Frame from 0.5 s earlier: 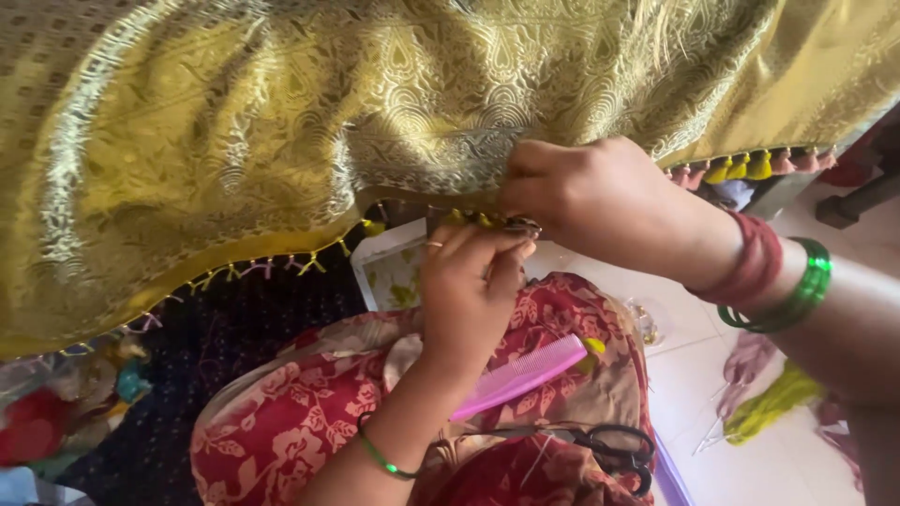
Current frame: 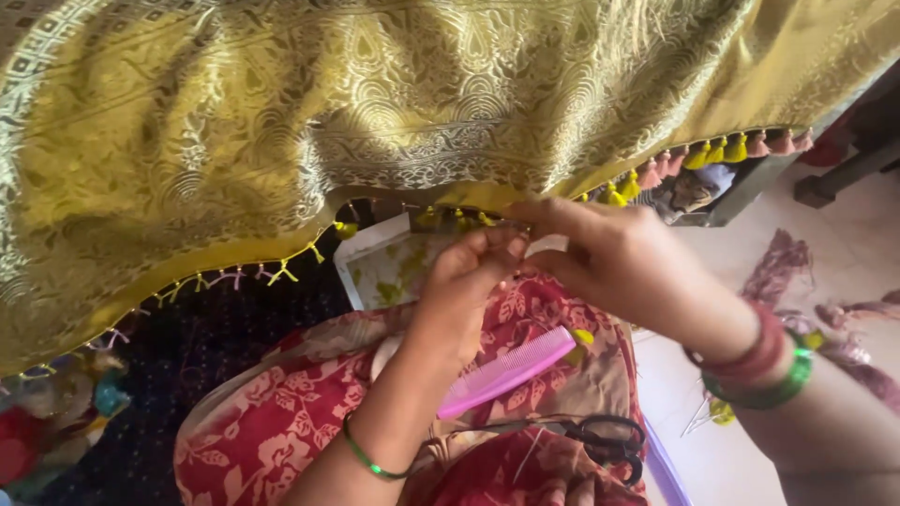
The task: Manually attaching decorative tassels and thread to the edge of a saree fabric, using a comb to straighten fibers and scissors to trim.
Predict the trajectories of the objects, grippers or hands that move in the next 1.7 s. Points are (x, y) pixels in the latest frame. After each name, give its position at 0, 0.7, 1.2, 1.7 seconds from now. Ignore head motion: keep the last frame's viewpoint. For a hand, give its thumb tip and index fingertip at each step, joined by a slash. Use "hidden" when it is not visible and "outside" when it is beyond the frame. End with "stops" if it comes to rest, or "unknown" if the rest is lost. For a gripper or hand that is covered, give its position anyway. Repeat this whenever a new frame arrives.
gold brocade saree: (359, 112) (369, 117) (383, 106) (383, 118)
small pink thread tassel: (512, 232) (526, 234) (536, 236) (540, 249)
left hand: (518, 249)/(522, 244) (503, 249)/(505, 240) (528, 256)/(530, 243) (540, 255)/(531, 247)
right hand: (545, 247)/(536, 220) (521, 220)/(493, 208) (580, 221)/(574, 211) (558, 243)/(550, 239)

